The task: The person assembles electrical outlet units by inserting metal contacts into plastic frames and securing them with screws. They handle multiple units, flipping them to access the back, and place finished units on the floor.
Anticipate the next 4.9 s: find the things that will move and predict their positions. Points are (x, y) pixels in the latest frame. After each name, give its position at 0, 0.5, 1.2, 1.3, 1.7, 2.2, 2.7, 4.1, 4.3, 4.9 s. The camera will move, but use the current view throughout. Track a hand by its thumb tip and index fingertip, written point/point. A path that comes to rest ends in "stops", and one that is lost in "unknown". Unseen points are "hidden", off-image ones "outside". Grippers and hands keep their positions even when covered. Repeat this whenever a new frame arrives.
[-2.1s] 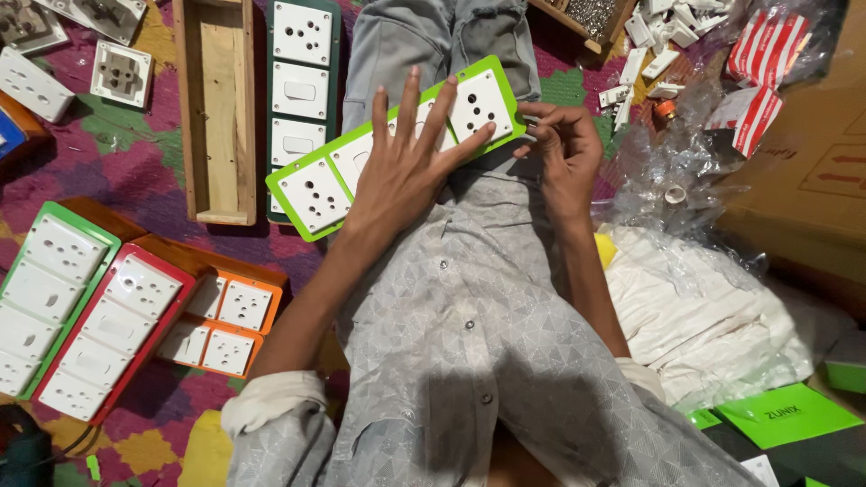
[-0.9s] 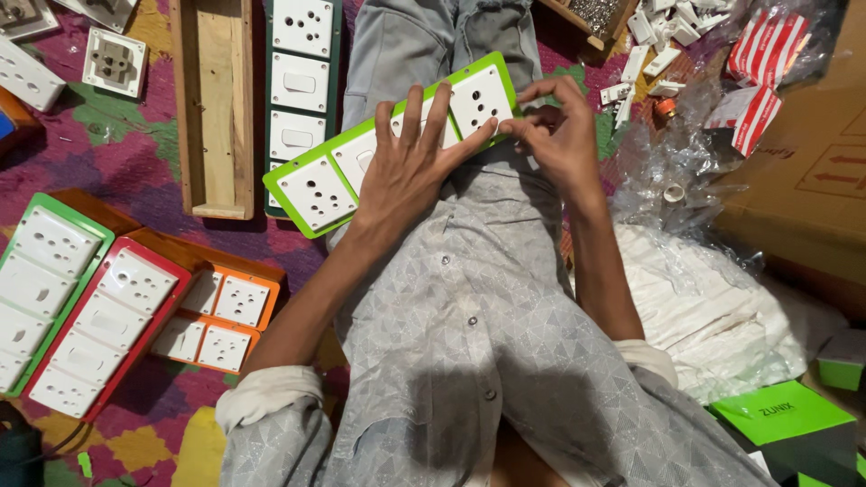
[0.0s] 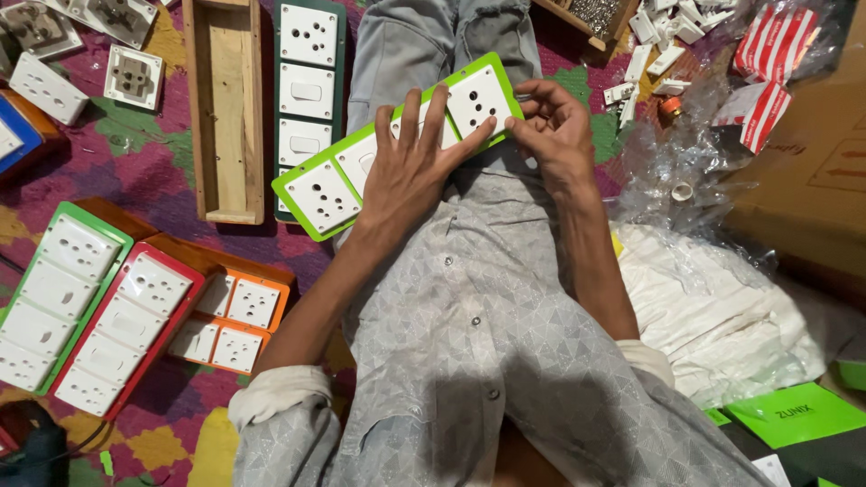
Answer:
lime green switchboard panel with white sockets and switches: (398, 146) (399, 142) (408, 164) (411, 179) (417, 205) (430, 212) (427, 211) (476, 60) (472, 32) (463, 33)
left hand: (444, 149)/(493, 119) (443, 176)/(507, 118) (396, 97)/(446, 53) (390, 111)/(469, 106) (417, 144)/(448, 95) (438, 155)/(469, 101) (443, 153)/(475, 103) (472, 81)/(534, 94) (442, 68)/(504, 54) (432, 87)/(503, 79)
right hand: (509, 122)/(519, 92) (520, 115)/(530, 87) (579, 5)/outside (579, 5)/outside outside outside outside (561, 77)/(556, 59) (551, 48)/(558, 32) (511, 76)/(514, 66)

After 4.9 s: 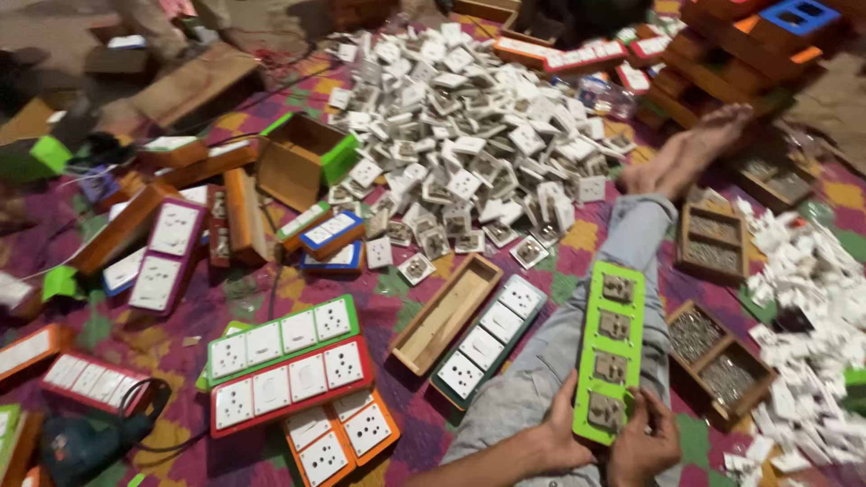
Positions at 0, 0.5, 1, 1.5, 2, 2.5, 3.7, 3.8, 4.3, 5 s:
left hand: (574, 371)/(631, 396) (602, 422)/(614, 426) (600, 421)/(615, 432) (606, 471)/(612, 445) (605, 472)/(612, 450) (606, 473)/(614, 453) (608, 472)/(615, 449) stops
right hand: (638, 398)/(643, 393) (636, 408)/(640, 406) (638, 463)/(647, 453) (625, 461)/(629, 448) (625, 457)/(632, 447) (622, 456)/(631, 448) (634, 472)/(644, 466) (630, 469)/(640, 458) (624, 458)/(631, 446) (618, 467)/(633, 457)

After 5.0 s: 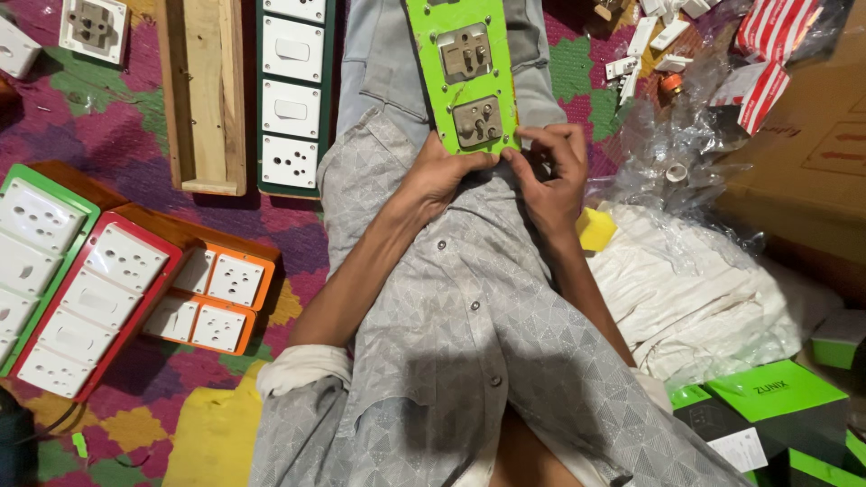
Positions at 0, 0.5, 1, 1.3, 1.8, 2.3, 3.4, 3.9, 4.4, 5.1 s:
lime green switchboard panel with white sockets and switches: (460, 24) (459, 26) (461, 26) (460, 28) (461, 26) (467, 21) (357, 138) (361, 140) (359, 148) (370, 140)
left hand: (494, 159)/(494, 126) (493, 161)/(494, 126) (494, 164)/(495, 128) (495, 164)/(496, 128) (497, 164)/(498, 128) (494, 154)/(503, 138) (453, 158)/(450, 130) (458, 159)/(453, 132) (460, 167)/(461, 145) (466, 156)/(469, 135)
right hand: (505, 153)/(518, 135) (506, 155)/(518, 131) (509, 153)/(519, 147) (512, 151)/(516, 141) (510, 150)/(529, 134) (499, 157)/(520, 121) (503, 114)/(480, 122) unknown

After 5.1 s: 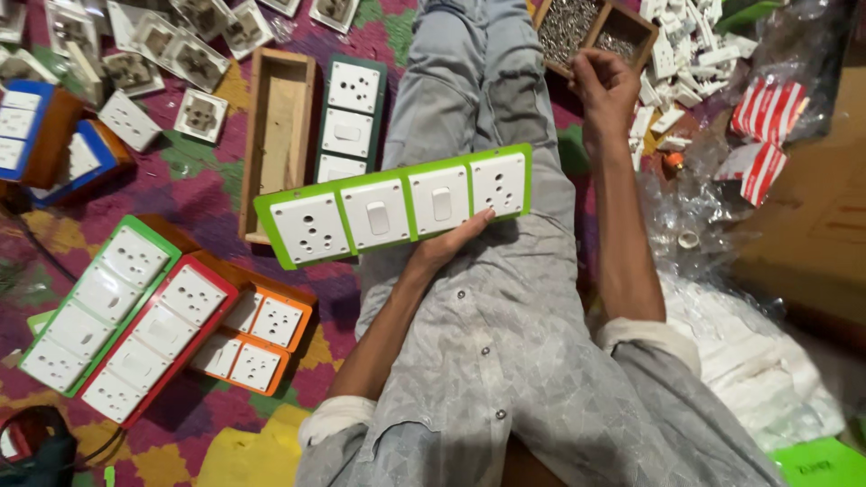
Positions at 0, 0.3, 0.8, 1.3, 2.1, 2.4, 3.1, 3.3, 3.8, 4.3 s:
lime green switchboard panel with white sockets and switches: (403, 204) (398, 211) (401, 215) (397, 212) (393, 208) (406, 197) (428, 195) (432, 194) (413, 215) (424, 241)
small metal screw: hidden (533, 164) (517, 167) (514, 162) (510, 155) (511, 157) hidden hidden hidden hidden
left hand: (487, 220)/(490, 201) (485, 221)/(488, 206) (487, 221)/(489, 204) (484, 217)/(485, 199) (477, 216)/(478, 198) (473, 218)/(476, 202) (484, 243)/(510, 161) (488, 243)/(497, 162) (394, 94)/(485, 95) (425, 154)/(486, 160)
right hand: (578, 59)/(580, 56) (556, 162)/(549, 160) (515, 165)/(534, 153) (515, 160)/(511, 143) (523, 165)/(521, 163) (532, 186)/(514, 205) (528, 194)/(518, 209) (531, 198)/(519, 226) (606, 54)/(608, 49) (597, 73)/(596, 64)

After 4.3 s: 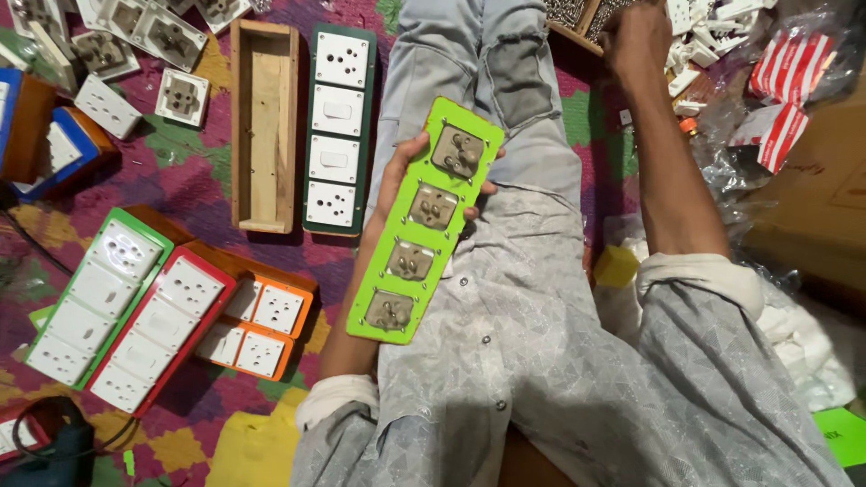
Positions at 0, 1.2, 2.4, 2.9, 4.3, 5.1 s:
left hand: (420, 131)/(486, 134) (427, 137)/(484, 145) (426, 137)/(484, 151) (426, 135)/(483, 149) (421, 141)/(481, 153) (419, 140)/(481, 146)
right hand: (605, 32)/(603, 22) (497, 149)/(497, 134) (496, 149)/(501, 138) (493, 156)/(501, 145) (502, 159)/(497, 143) (501, 157)/(501, 145)

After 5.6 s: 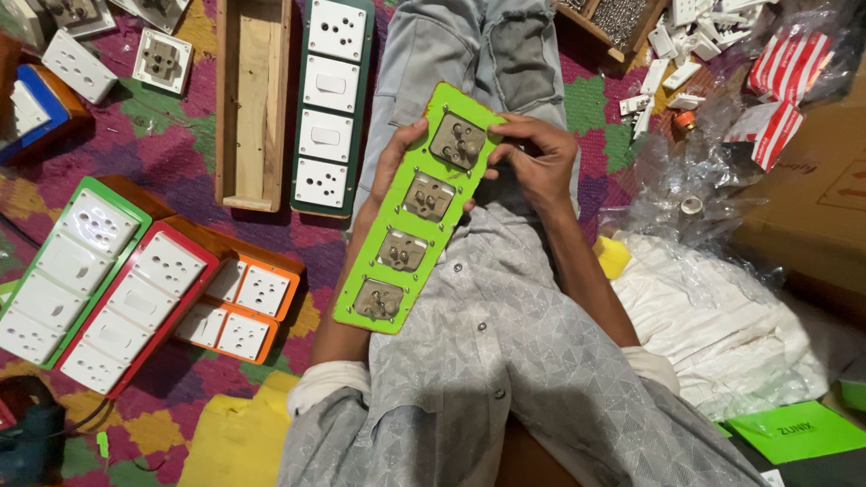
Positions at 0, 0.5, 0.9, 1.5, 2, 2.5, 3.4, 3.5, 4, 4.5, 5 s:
lime green switchboard panel with white sockets and switches: (417, 214) (417, 211) (417, 212) (417, 209) (467, 185) (425, 210) (431, 217) (433, 218) (434, 221) (435, 222) (417, 207)
left hand: (416, 124)/(473, 131) (415, 117)/(477, 126) (415, 119)/(477, 129) (411, 113)/(477, 123) (443, 125)/(432, 74) (422, 184)/(422, 140) (443, 186)/(399, 98) (441, 184)/(401, 100) (446, 194)/(396, 101) (445, 194)/(400, 112) (402, 163)/(374, 103)
right hand: (502, 142)/(500, 131) (494, 137)/(500, 134) (492, 137)/(496, 130) (487, 138)/(505, 120) (472, 211)/(478, 154) (565, 11)/(562, 8) outside (566, 57)/(571, 61) (468, 204)/(480, 183) (478, 196)/(488, 149) (474, 211)/(472, 170)

